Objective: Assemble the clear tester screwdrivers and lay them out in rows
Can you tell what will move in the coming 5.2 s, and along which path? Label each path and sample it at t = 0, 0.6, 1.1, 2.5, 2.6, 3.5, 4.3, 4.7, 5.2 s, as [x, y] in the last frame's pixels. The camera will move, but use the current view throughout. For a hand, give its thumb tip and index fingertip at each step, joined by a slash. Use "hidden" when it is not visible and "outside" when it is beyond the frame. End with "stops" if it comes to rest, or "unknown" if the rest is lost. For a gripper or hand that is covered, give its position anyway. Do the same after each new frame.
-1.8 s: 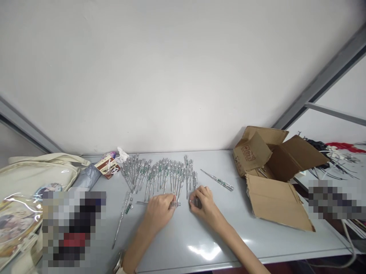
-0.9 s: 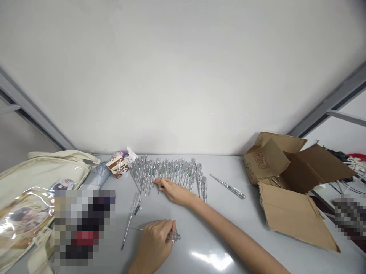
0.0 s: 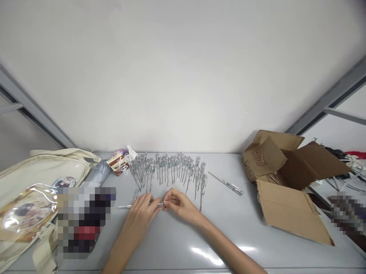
left hand: [158, 205]/[160, 203] [152, 202]/[165, 195] [156, 203]/[166, 193] [149, 197]/[149, 189] [152, 196]/[150, 191] [159, 212]/[150, 197] [156, 205]/[156, 203] [154, 203]/[155, 200] [154, 203]/[154, 205]
right hand: [164, 203]/[166, 202] [166, 201]/[169, 199] [167, 200]/[169, 198] [171, 203]/[168, 202] [171, 202]/[168, 202] [164, 200]/[161, 199] [166, 205]/[162, 203] [164, 207]/[160, 207] [167, 204]/[163, 205]

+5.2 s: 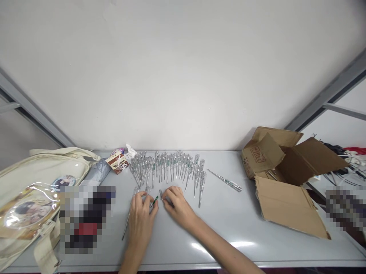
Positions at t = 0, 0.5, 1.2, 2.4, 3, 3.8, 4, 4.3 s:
small clear end cap: [161, 196] [157, 196] [154, 198] [155, 199] [154, 197] hidden hidden hidden
left hand: [154, 201]/[154, 202] [155, 207]/[151, 208] [153, 205]/[150, 206] stops
right hand: [166, 201]/[162, 202] [162, 204]/[157, 203] [158, 204]/[156, 202] [159, 202]/[158, 201] [156, 204]/[156, 201] [159, 200]/[156, 199] [161, 203]/[158, 204] [160, 206]/[155, 206]

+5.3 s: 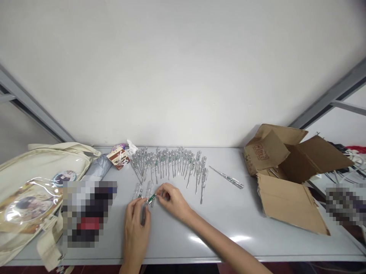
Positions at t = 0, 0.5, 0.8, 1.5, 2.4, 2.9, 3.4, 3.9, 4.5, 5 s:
clear tester screwdriver: [203, 184] [203, 184] [204, 185] [199, 194] [185, 193] [177, 193] stops
clear tester screwdriver: [226, 177] [226, 177] [226, 177] [226, 177] [234, 181] [224, 206] [223, 205] [225, 204] stops
left hand: [147, 206]/[148, 199] [145, 207]/[148, 201] [161, 202]/[166, 197] [203, 207]/[205, 188] [188, 195]/[197, 188] [191, 197]/[192, 198] [191, 197]/[193, 196] [192, 196]/[193, 195] [192, 197]/[194, 196] [193, 198]/[193, 199]
right hand: [160, 197]/[156, 196] [169, 191]/[166, 191] [207, 171]/[207, 172] [205, 189]/[209, 196] [241, 187]/[237, 183] [239, 215]/[225, 202] [236, 213]/[224, 201] stops

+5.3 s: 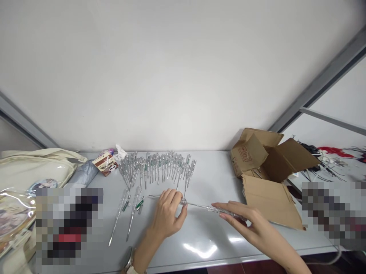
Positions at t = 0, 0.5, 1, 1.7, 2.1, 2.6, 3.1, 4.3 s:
clear tester screwdriver: [167, 199] [165, 200] [164, 204] [162, 204] [162, 204] [162, 204] [161, 203] [151, 197]
clear tester screwdriver: [212, 209] [211, 215] [209, 216] [208, 213] [207, 211] [207, 207] [206, 202] [213, 190]
left hand: [182, 204]/[183, 205] [182, 202]/[180, 209] [179, 199]/[178, 212] [177, 198]/[176, 210] [176, 197]/[176, 209] [180, 208]/[177, 210] [180, 199]/[175, 208] [158, 201]/[167, 201]
right hand: [222, 213]/[213, 206] [207, 214]/[209, 226] [208, 216]/[213, 228] [205, 210]/[213, 223] [203, 211]/[210, 217] [205, 207]/[209, 211] [201, 202]/[204, 206] [189, 195]/[195, 204]

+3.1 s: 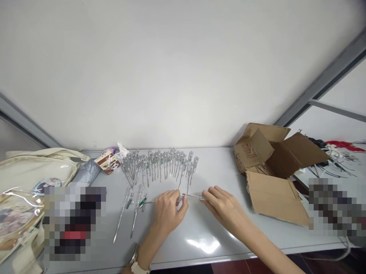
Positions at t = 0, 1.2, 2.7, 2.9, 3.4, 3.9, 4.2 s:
clear tester screwdriver: [164, 201] [154, 195] [155, 210] [154, 210] [152, 209] stops
clear tester screwdriver: [209, 199] [217, 187] stops
small green insert: hidden hidden [169, 199] [169, 199] [163, 195] [162, 193] [158, 196]
small clear end cap: hidden [186, 196] [182, 197] [176, 197] [162, 199] [156, 201] [155, 201]
left hand: [182, 196]/[178, 206] [161, 198]/[169, 198] [161, 216]/[165, 194] [159, 211]/[162, 188] [154, 211]/[159, 195] [153, 213]/[154, 198] [155, 213]/[153, 197]
right hand: [204, 199]/[207, 203] [192, 192]/[198, 202] [183, 196]/[185, 205] [180, 194]/[181, 201] [166, 195]/[167, 201] [162, 197]/[163, 202] [162, 197]/[164, 203]

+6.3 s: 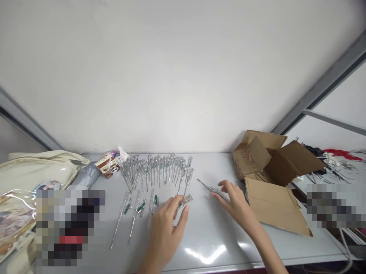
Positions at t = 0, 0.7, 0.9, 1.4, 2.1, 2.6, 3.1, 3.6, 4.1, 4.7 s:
clear tester screwdriver: [215, 192] [207, 205] [204, 203] [204, 205] [204, 212] [202, 214] [204, 208] [202, 211] [199, 215] [197, 212]
clear tester screwdriver: [175, 207] [161, 193] [160, 191] [160, 189] [158, 191] [158, 191] [156, 189] [157, 192] stops
left hand: [185, 207]/[186, 203] [169, 193]/[174, 195] [169, 192]/[173, 196] [169, 194]/[173, 196] [170, 195]/[169, 202] [174, 191]/[168, 203] [173, 188]/[166, 200] [175, 190]/[164, 202] [172, 188]/[168, 199] [171, 193]/[165, 205]
right hand: [213, 192]/[219, 189] [215, 211]/[204, 201] [210, 208]/[200, 198] [208, 209]/[198, 201] [203, 216]/[194, 203] [201, 215]/[191, 211] [202, 200]/[200, 217] [199, 203]/[195, 220] [199, 206]/[199, 223] [195, 210]/[196, 222]

